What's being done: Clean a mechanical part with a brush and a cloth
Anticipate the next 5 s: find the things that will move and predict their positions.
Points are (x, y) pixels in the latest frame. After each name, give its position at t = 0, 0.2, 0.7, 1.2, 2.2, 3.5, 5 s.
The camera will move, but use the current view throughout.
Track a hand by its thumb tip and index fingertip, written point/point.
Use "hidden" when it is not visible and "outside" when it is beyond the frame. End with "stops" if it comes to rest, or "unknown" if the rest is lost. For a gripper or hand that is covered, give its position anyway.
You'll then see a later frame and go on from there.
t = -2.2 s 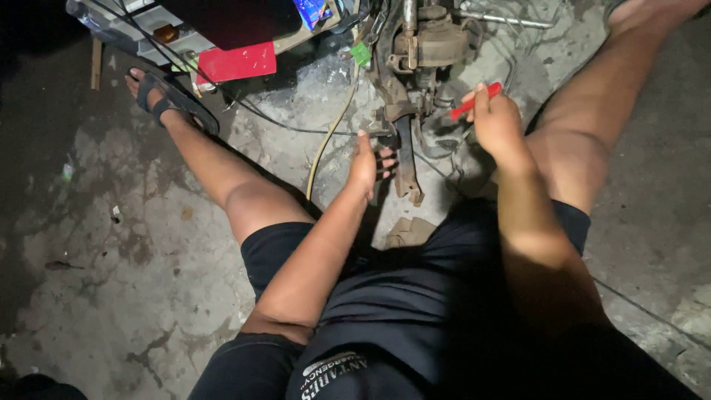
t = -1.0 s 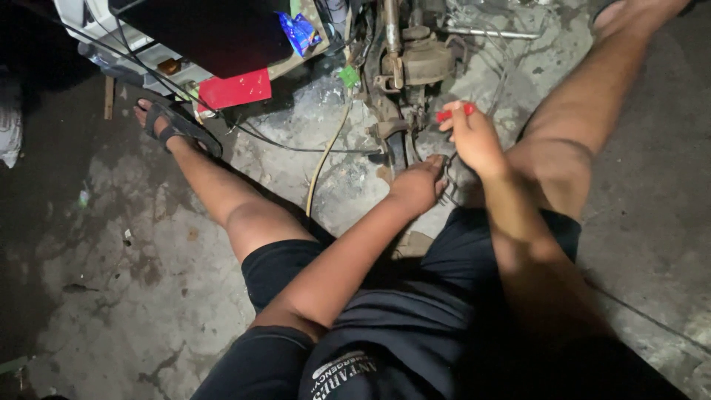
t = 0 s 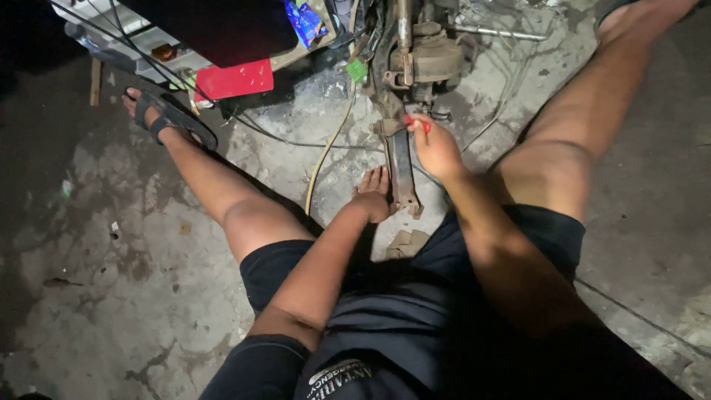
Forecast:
red-handled brush: (412, 122) (403, 131) (402, 127) (400, 125) (420, 121) (410, 116) (393, 132)
left hand: (398, 205)/(384, 171) (388, 211)/(383, 174) (385, 210)/(385, 175) (388, 208)/(385, 174) (393, 207)/(387, 175) (391, 205)/(387, 176) (393, 166)/(367, 163)
right hand: (418, 123)/(412, 117) (413, 126)/(402, 127) (408, 124)/(399, 122) (404, 120)/(395, 122) (417, 118)/(413, 118) (407, 113)/(400, 111) (400, 121)/(387, 132)

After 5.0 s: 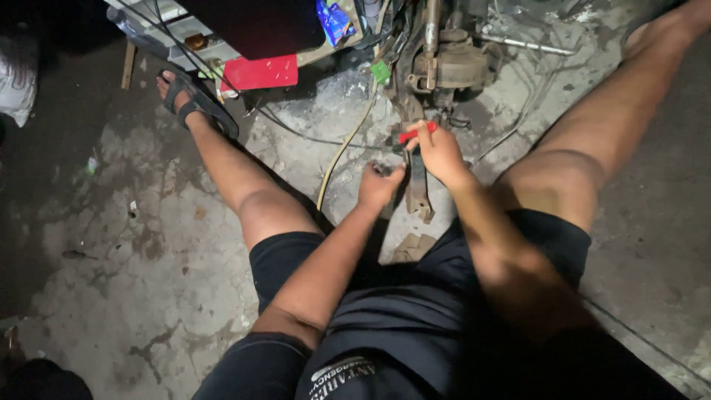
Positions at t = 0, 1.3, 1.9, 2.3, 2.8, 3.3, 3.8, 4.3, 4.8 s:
red-handled brush: (412, 134) (422, 135) (430, 123) (454, 103) (506, 88) (526, 102) (535, 102) (538, 105) (488, 111)
left hand: (408, 168)/(383, 164) (405, 191)/(390, 198) (407, 182)/(385, 179) (396, 153)/(397, 163) (442, 200)/(466, 175) (460, 209)/(478, 190) (480, 209)/(492, 190) (462, 186)/(463, 178) (454, 173)/(444, 142)
right hand: (420, 124)/(406, 134) (422, 128)/(421, 137) (436, 116)/(428, 119) (469, 99)/(454, 99) (537, 87)/(505, 82) (562, 102)/(528, 95) (577, 104)/(541, 95) (568, 98)/(541, 97) (491, 115)/(481, 106)

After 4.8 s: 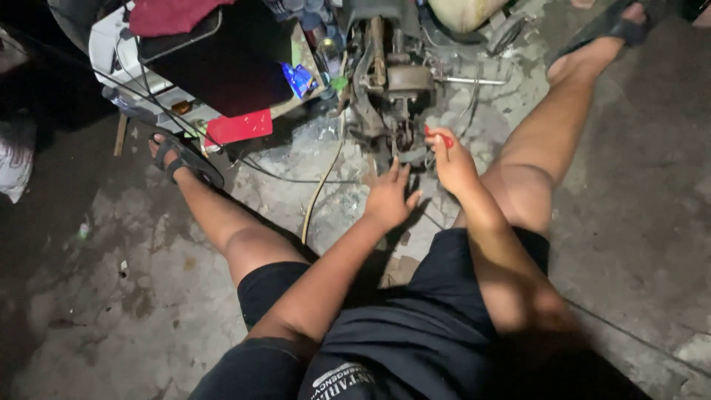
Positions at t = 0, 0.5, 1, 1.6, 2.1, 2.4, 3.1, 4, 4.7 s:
red-handled brush: (435, 136) (429, 158) (422, 167) (423, 136) (411, 135) (412, 142) (406, 126) (406, 107) (388, 132)
left hand: (419, 193)/(406, 167) (426, 228)/(408, 195) (387, 154)/(385, 154) (386, 220)/(369, 193) (387, 219)/(371, 195) (387, 217)/(371, 195) (389, 215)/(372, 195) (383, 183)/(362, 173) (380, 170)/(371, 169)
right hand: (438, 138)/(430, 132) (420, 156)/(425, 163) (415, 167)/(424, 172) (426, 130)/(423, 134) (414, 134)/(409, 131) (413, 140)/(414, 138) (414, 123)/(403, 126) (412, 109)/(401, 102) (387, 131)/(379, 128)

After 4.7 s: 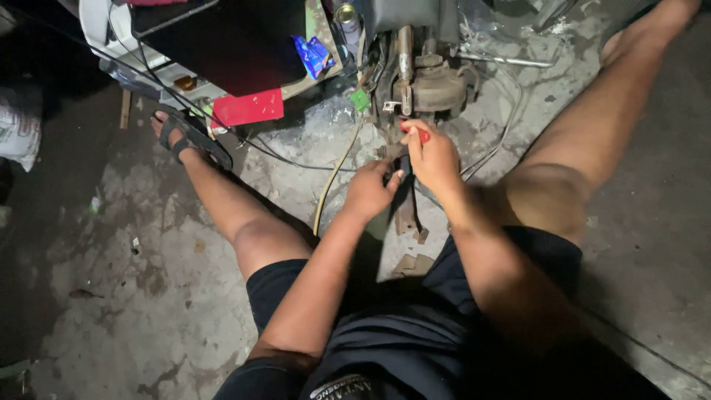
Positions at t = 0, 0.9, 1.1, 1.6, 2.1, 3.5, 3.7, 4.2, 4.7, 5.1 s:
red-handled brush: (413, 131) (421, 134) (412, 134) (462, 101) (497, 93) (459, 105) (455, 104) (458, 107) (458, 105) (437, 118)
green wiring connector: (360, 99) (358, 95) (363, 101) (396, 77) (428, 57) (420, 90) (420, 90) (419, 94) (422, 96) (363, 102)
left hand: (401, 171)/(391, 166) (363, 106)/(338, 109) (366, 142)/(356, 98) (407, 92)/(380, 52) (430, 71)/(427, 39) (413, 107)/(430, 63) (412, 108)/(429, 64) (412, 111)/(428, 68) (417, 112)/(426, 71) (408, 139)/(383, 93)
right hand: (413, 131)/(403, 125) (420, 129)/(410, 134) (417, 125)/(404, 135) (473, 92)/(450, 100) (512, 87)/(484, 76) (460, 98)/(443, 95) (455, 99)/(441, 93) (462, 98)/(441, 98) (459, 94)/(440, 94) (444, 111)/(423, 100)

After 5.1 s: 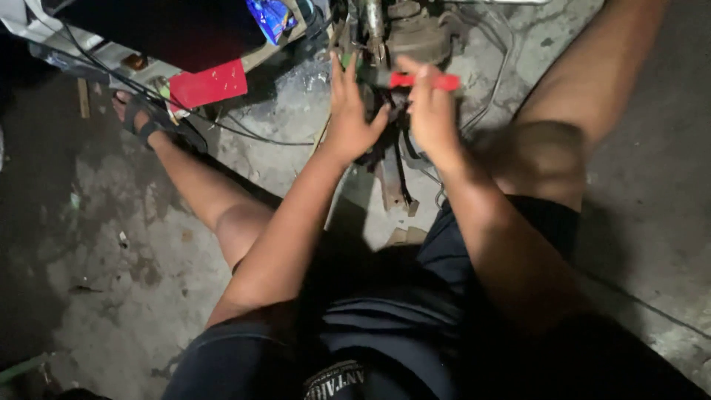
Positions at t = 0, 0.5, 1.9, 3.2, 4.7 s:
red-handled brush: (418, 80) (355, 132) (363, 141) (379, 169) (428, 156)
left hand: (389, 105)/(354, 53) (354, 141)/(355, 133) (357, 152)/(359, 154) (370, 178)/(374, 173) (385, 191)/(362, 151)
right hand: (425, 71)/(401, 58) (378, 137)/(381, 104) (573, 278)/(575, 271) (540, 164)/(574, 160) (419, 158)/(421, 160)

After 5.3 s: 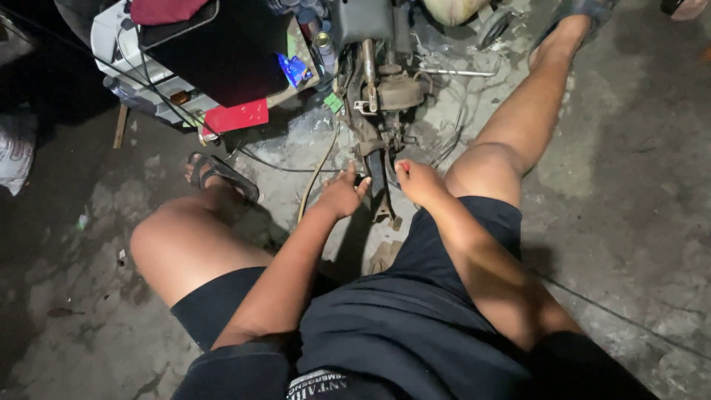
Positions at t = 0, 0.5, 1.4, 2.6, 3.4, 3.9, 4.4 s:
red-handled brush: (401, 168) (379, 167) (371, 184) (380, 98) (381, 172) (400, 160) (398, 162)
maroon cloth: (167, 9) (167, 9) (167, 9) (167, 9) outside outside (174, 1)
left hand: (368, 179)/(351, 166) (360, 194)/(355, 173) (348, 215)/(350, 185) (365, 183)/(355, 167) (222, 4)/(188, 2) outside outside
right hand: (397, 167)/(398, 168) (386, 169)/(375, 160) (370, 184)/(364, 186) (395, 87)/(380, 88) (367, 170)/(399, 177) (385, 163)/(424, 170) (381, 166)/(419, 171)

